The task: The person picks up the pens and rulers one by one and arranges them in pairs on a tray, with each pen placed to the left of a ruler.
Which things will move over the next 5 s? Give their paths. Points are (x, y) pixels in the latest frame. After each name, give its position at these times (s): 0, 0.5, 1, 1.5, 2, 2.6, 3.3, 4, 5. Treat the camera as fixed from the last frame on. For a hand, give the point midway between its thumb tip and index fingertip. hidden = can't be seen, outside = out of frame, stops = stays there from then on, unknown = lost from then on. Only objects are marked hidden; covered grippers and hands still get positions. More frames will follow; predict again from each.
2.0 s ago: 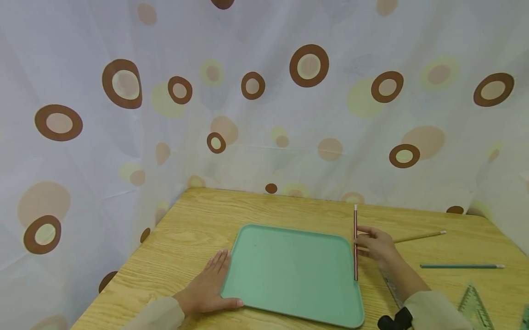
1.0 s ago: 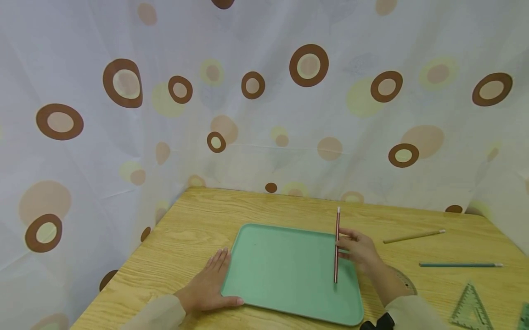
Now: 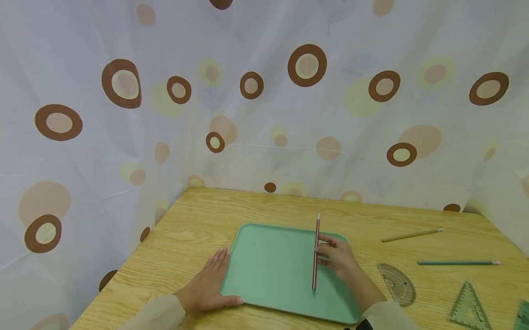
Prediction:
red striped pencil: (317, 252) (309, 254) (298, 255) (281, 258) (268, 259) (255, 259) (246, 260) (239, 263) (239, 263)
right hand: (320, 239) (314, 241) (303, 242) (287, 246) (274, 247) (262, 248) (255, 248) (254, 249) (264, 245)

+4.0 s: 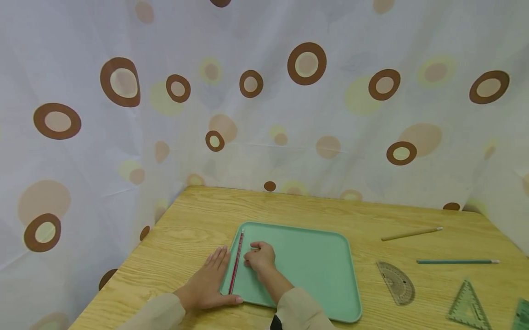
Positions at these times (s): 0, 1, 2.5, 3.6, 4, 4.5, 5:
right hand: (254, 248) (263, 243) (286, 246) (307, 252) (316, 253) (329, 253) (341, 254)

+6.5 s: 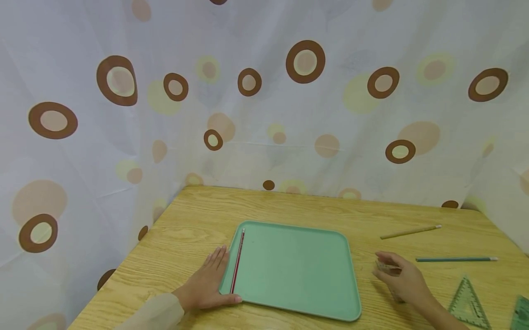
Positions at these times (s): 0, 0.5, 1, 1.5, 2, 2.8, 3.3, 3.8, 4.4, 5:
clear plastic protractor: (388, 275) (388, 275) (388, 275) (393, 278) stops
right hand: (375, 258) (382, 261) (385, 263) (387, 262) (386, 262) (386, 262) (388, 265) (388, 265) (390, 263) (393, 258)

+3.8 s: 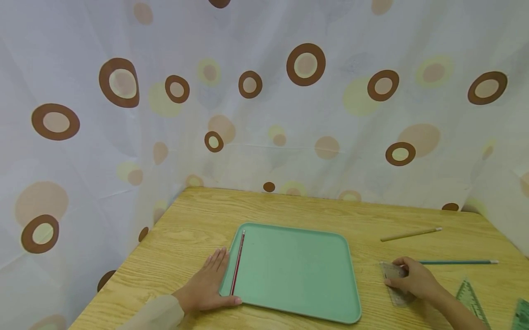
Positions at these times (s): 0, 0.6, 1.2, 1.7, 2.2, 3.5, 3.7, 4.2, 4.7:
clear plastic protractor: (397, 283) (396, 284) (393, 281) (392, 276) (386, 268) (362, 260) (356, 261) (337, 261) (319, 259)
right hand: (389, 267) (390, 265) (393, 260) (391, 258) (385, 252) (362, 248) (358, 248) (343, 247) (326, 246)

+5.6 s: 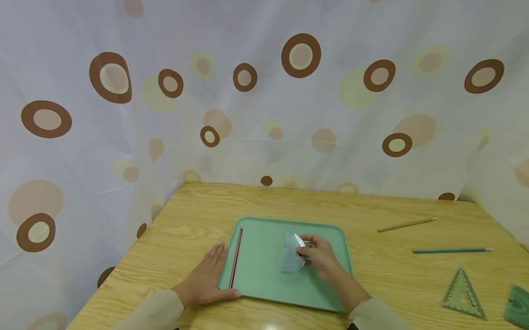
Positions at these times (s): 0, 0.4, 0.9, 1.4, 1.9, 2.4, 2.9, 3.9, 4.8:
clear plastic protractor: (293, 253) (285, 253) (275, 252) (264, 253) (256, 253) (251, 256) (251, 257) stops
right hand: (302, 241) (294, 240) (285, 240) (275, 241) (269, 241) (264, 243) (263, 244) (264, 245) (272, 237)

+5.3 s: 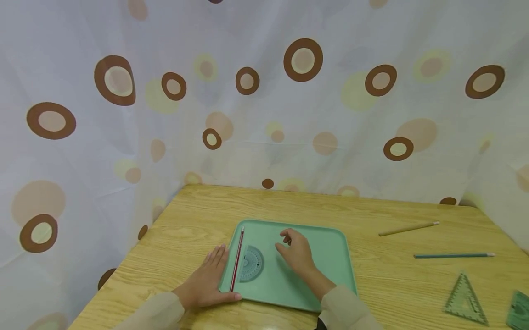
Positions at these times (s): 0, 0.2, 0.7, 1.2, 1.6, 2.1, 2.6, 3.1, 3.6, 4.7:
right hand: (283, 238) (287, 237) (298, 233) (308, 232) (318, 231) (332, 229) (349, 231) (361, 232) (372, 235) (404, 240)

